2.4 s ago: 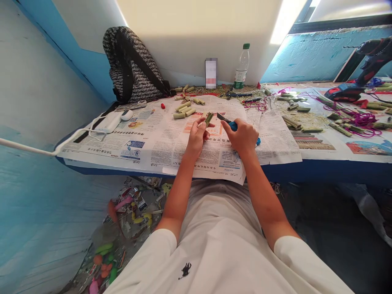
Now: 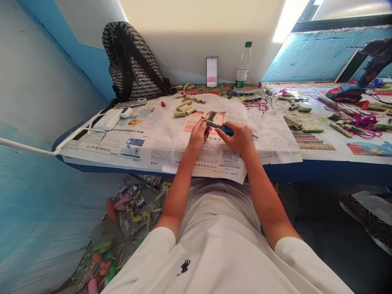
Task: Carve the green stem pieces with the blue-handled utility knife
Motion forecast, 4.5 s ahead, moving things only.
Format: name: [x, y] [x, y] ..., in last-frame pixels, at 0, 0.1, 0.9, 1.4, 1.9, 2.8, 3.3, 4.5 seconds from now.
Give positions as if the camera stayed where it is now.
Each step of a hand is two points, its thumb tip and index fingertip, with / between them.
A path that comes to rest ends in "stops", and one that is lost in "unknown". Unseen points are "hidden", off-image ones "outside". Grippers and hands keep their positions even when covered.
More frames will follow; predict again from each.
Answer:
blue-handled utility knife: [226, 130] [226, 129] [225, 129] [262, 107] [237, 128] stops
short green stem piece: [211, 118] [211, 117] [211, 117] [214, 116] [220, 114] [221, 119] stops
left hand: [208, 120]/[211, 124] [207, 120]/[210, 124] [207, 121]/[209, 124] [213, 119]/[213, 119] [219, 119]/[219, 119] [218, 123]/[220, 128] [217, 123]/[220, 127] [216, 123]/[215, 129]
right hand: [217, 129]/[222, 131] [217, 129]/[222, 131] [215, 127]/[224, 131] [249, 109]/[247, 115] [227, 127]/[234, 131] [226, 129]/[233, 133] [226, 127]/[234, 134] [225, 127]/[235, 136]

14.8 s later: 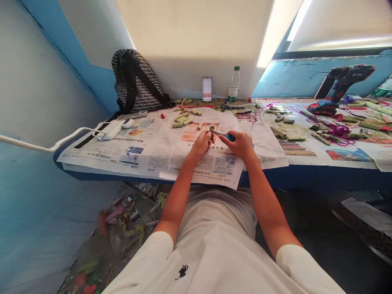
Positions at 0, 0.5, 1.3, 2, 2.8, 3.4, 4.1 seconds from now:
right hand: [220, 135]/[228, 142] [220, 135]/[227, 142] [219, 134]/[227, 142] [219, 136]/[227, 143] [219, 135]/[227, 140] [226, 129]/[234, 137] [219, 136]/[228, 144]

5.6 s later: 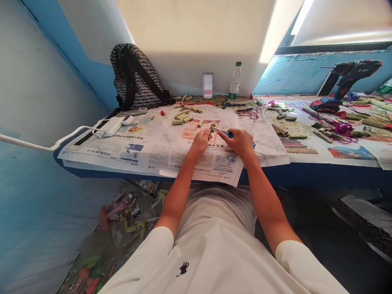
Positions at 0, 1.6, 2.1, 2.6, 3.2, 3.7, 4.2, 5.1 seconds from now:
blue-handled utility knife: [229, 134] [238, 129] [230, 134] [229, 135] [230, 134] [234, 130] [230, 135] [230, 134]
left hand: [209, 128]/[209, 137] [211, 128]/[214, 136] [210, 130]/[212, 138] [211, 130]/[211, 138] [211, 130]/[211, 139] [210, 130]/[209, 139] [215, 134]/[217, 135] [216, 133]/[218, 136]
right hand: [218, 131]/[229, 141] [227, 126]/[234, 135] [220, 133]/[228, 139] [219, 134]/[228, 142] [219, 132]/[229, 139] [224, 129]/[233, 133] [230, 137]/[231, 139] [233, 136]/[233, 138]

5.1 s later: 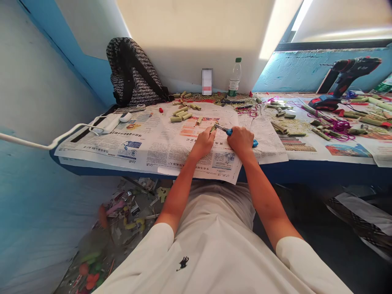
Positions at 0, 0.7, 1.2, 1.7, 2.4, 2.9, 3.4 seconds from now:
left hand: [215, 130]/[217, 134] [215, 132]/[217, 133] [215, 133]/[216, 135] [214, 133]/[217, 135] [212, 132]/[212, 127] stops

